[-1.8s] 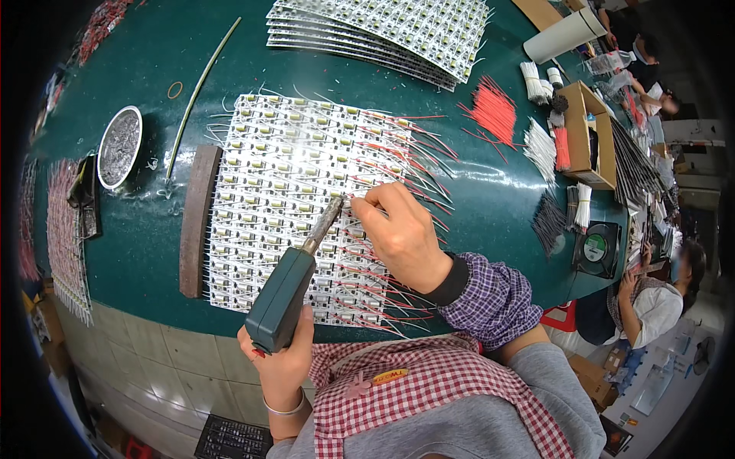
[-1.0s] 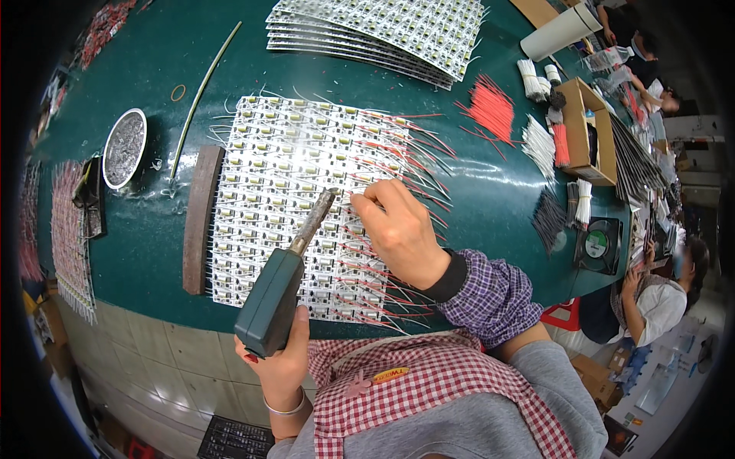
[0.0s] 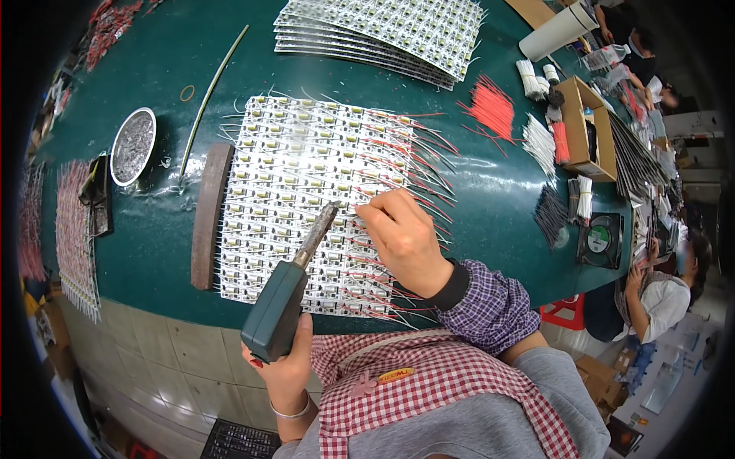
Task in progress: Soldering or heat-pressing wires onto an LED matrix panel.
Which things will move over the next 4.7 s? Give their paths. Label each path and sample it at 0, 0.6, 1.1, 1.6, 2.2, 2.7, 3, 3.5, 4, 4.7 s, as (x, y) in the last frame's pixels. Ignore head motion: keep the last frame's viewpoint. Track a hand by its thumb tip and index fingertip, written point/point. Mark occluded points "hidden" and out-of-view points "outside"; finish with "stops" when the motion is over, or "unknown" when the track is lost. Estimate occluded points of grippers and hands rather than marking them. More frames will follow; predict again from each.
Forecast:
green soldering gun: (281, 298) (292, 293) (282, 298) (291, 291) (151, 311) (123, 266) (212, 294) (267, 310) (286, 309) (286, 308)
small bunch of white wires: (354, 208) (353, 208) (353, 209) (352, 208) (358, 208) (355, 209) (383, 219) (353, 229) stops
left hand: (297, 318)/(280, 301) (316, 316)/(299, 304) (304, 319)/(286, 308) (313, 318)/(294, 306) (186, 320)/(154, 303) (162, 279)/(148, 264) (253, 314)/(219, 286) (292, 332)/(266, 308) (307, 328)/(290, 319) (307, 328)/(289, 316)
right hand: (375, 225)/(364, 209) (373, 226)/(363, 210) (373, 230)/(363, 209) (374, 229)/(363, 211) (376, 228)/(368, 212) (374, 230)/(364, 211) (405, 238)/(394, 223) (378, 244)/(366, 233) (369, 239)/(361, 230) (371, 239)/(359, 228)

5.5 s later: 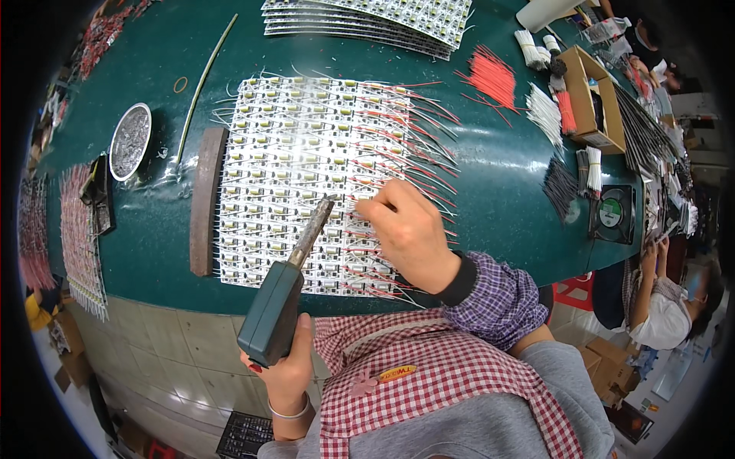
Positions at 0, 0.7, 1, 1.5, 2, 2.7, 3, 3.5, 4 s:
green soldering gun: (277, 298) (280, 316) (288, 312) (285, 315) (281, 321) (283, 326) (288, 325) (292, 324) (280, 334)
small bunch of white wires: (354, 205) (349, 220) (349, 219) (348, 219) (362, 220) (349, 236) stops
left hand: (299, 318)/(277, 299) (302, 333)/(282, 316) (309, 329)/(292, 317) (307, 333)/(289, 318) (303, 337)/(284, 321) (308, 344)/(291, 333) (309, 343)/(292, 327) (313, 341)/(300, 334) (307, 349)/(290, 337)
right hand: (380, 219)/(365, 209) (375, 232)/(360, 223) (368, 229)/(358, 220) (370, 236)/(360, 220) (388, 235)/(376, 223) (370, 247)/(360, 239) stops

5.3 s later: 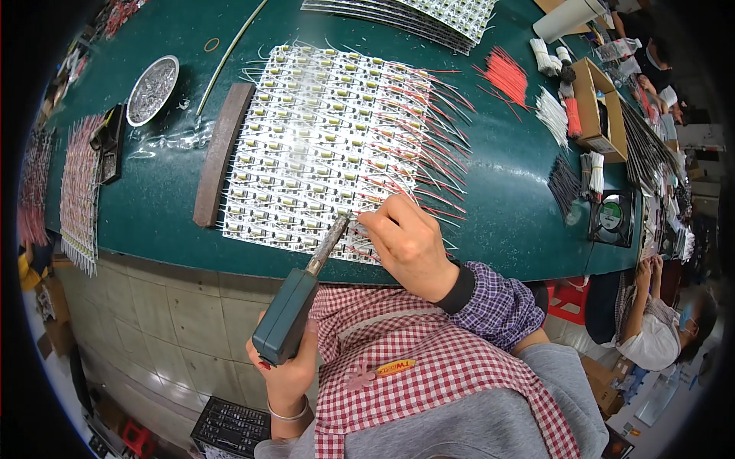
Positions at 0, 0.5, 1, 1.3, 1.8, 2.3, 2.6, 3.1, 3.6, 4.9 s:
green soldering gun: (292, 304) (278, 313) (292, 302) (282, 306) (278, 313) (276, 319) (283, 320) (290, 318) (276, 328) (290, 334)
small bunch of white wires: (355, 217) (356, 216) (356, 215) (356, 216) (356, 215) (363, 240) (355, 233) (353, 234) (355, 234) (353, 249)
left hand: (312, 324)/(299, 315) (298, 330)/(284, 315) (313, 324)/(297, 315) (302, 326)/(291, 315) (305, 331)/(287, 317) (303, 336)/(286, 323) (307, 337)/(292, 327) (310, 336)/(299, 329) (300, 345)/(285, 329) (312, 348)/(298, 341)
right hand: (372, 226)/(366, 218) (376, 231)/(367, 219) (378, 229)/(366, 217) (378, 231)/(365, 219) (378, 229)/(367, 218) (379, 252)/(375, 245) (368, 244)/(364, 237) (368, 246)/(364, 237) (369, 242)/(363, 236) (365, 256)/(365, 254)

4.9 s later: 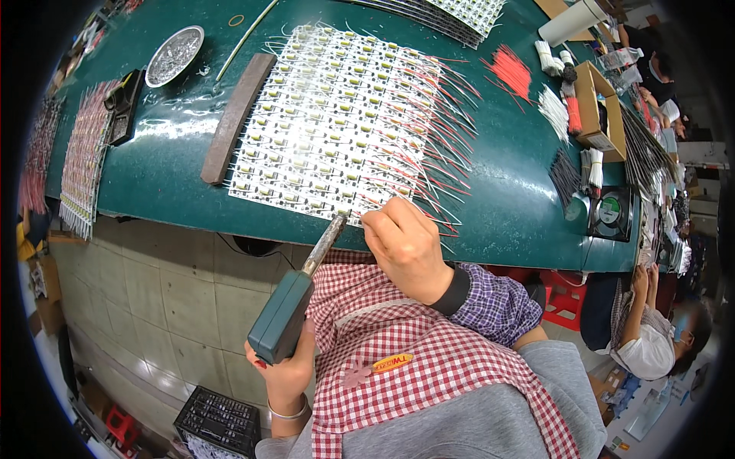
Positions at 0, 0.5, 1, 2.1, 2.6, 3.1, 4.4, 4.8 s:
green soldering gun: (286, 305) (281, 305) (279, 307) (97, 162) (146, 170) (165, 177) (196, 149) (192, 141)
small bunch of white wires: (359, 217) (358, 216) (359, 216) (357, 222) (493, 146) (564, 112) hidden hidden
small bunch of black wires: hidden hidden hidden hidden hidden hidden (561, 170) (566, 150)
left hand: (308, 323)/(294, 314) (303, 323)/(290, 312) (303, 325)/(286, 313) (127, 161)/(117, 162) (183, 176)/(177, 169) (212, 190)/(199, 181) (244, 187)/(224, 188) (248, 175)/(229, 174)
right hand: (371, 226)/(371, 221) (370, 226)/(371, 223) (371, 228)/(371, 225) (365, 229)/(363, 226) (499, 152)/(502, 148) (565, 123)/(565, 117) (561, 177)/(565, 175) (571, 167)/(573, 159)

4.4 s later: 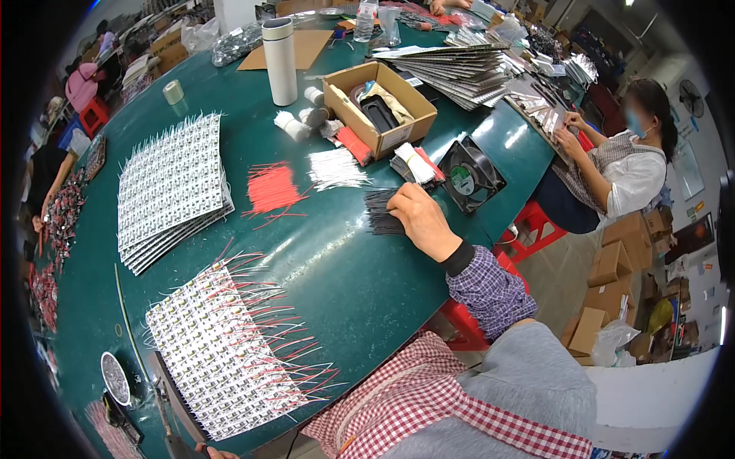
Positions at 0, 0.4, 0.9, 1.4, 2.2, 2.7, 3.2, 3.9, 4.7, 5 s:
green soldering gun: (177, 445) (172, 446) (177, 438) (183, 377) (197, 358) (196, 352) stops
small bunch of black wires: (386, 208) (364, 201) (298, 233) (208, 286) stops
left hand: (210, 445)/(205, 450) (205, 441)/(199, 445) (201, 430)/(186, 424) (208, 384)/(182, 375) (218, 364)/(200, 363) (212, 359)/(203, 358) stops
right hand: (393, 212)/(393, 207) (383, 207)/(376, 201) (319, 234)/(310, 230) (224, 283)/(210, 281) (225, 289)/(205, 283) stops

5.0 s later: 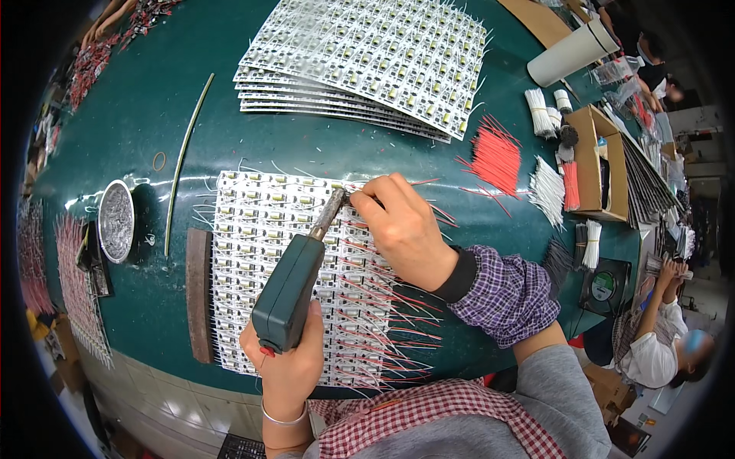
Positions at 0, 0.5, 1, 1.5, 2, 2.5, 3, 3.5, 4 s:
green soldering gun: (293, 279) (95, 363) (192, 325) (264, 313) (264, 310) (276, 309) (287, 300) (281, 309) (289, 303)
small bunch of black wires: (348, 200) (345, 201) (369, 209) (349, 219) (344, 220) (347, 215) stops
left hand: (313, 304)/(303, 294) (113, 345)/(117, 338) (236, 340)/(200, 316) (287, 337)/(260, 311) (297, 331)/(271, 315) (306, 332)/(282, 316) (312, 323)/(293, 311) (308, 331)/(285, 315) (313, 326)/(297, 314)
right hand: (370, 218)/(361, 198) (369, 219)/(360, 201) (389, 228)/(380, 206) (373, 238)/(361, 217) (369, 237)/(356, 216) (371, 234)/(358, 212) stops

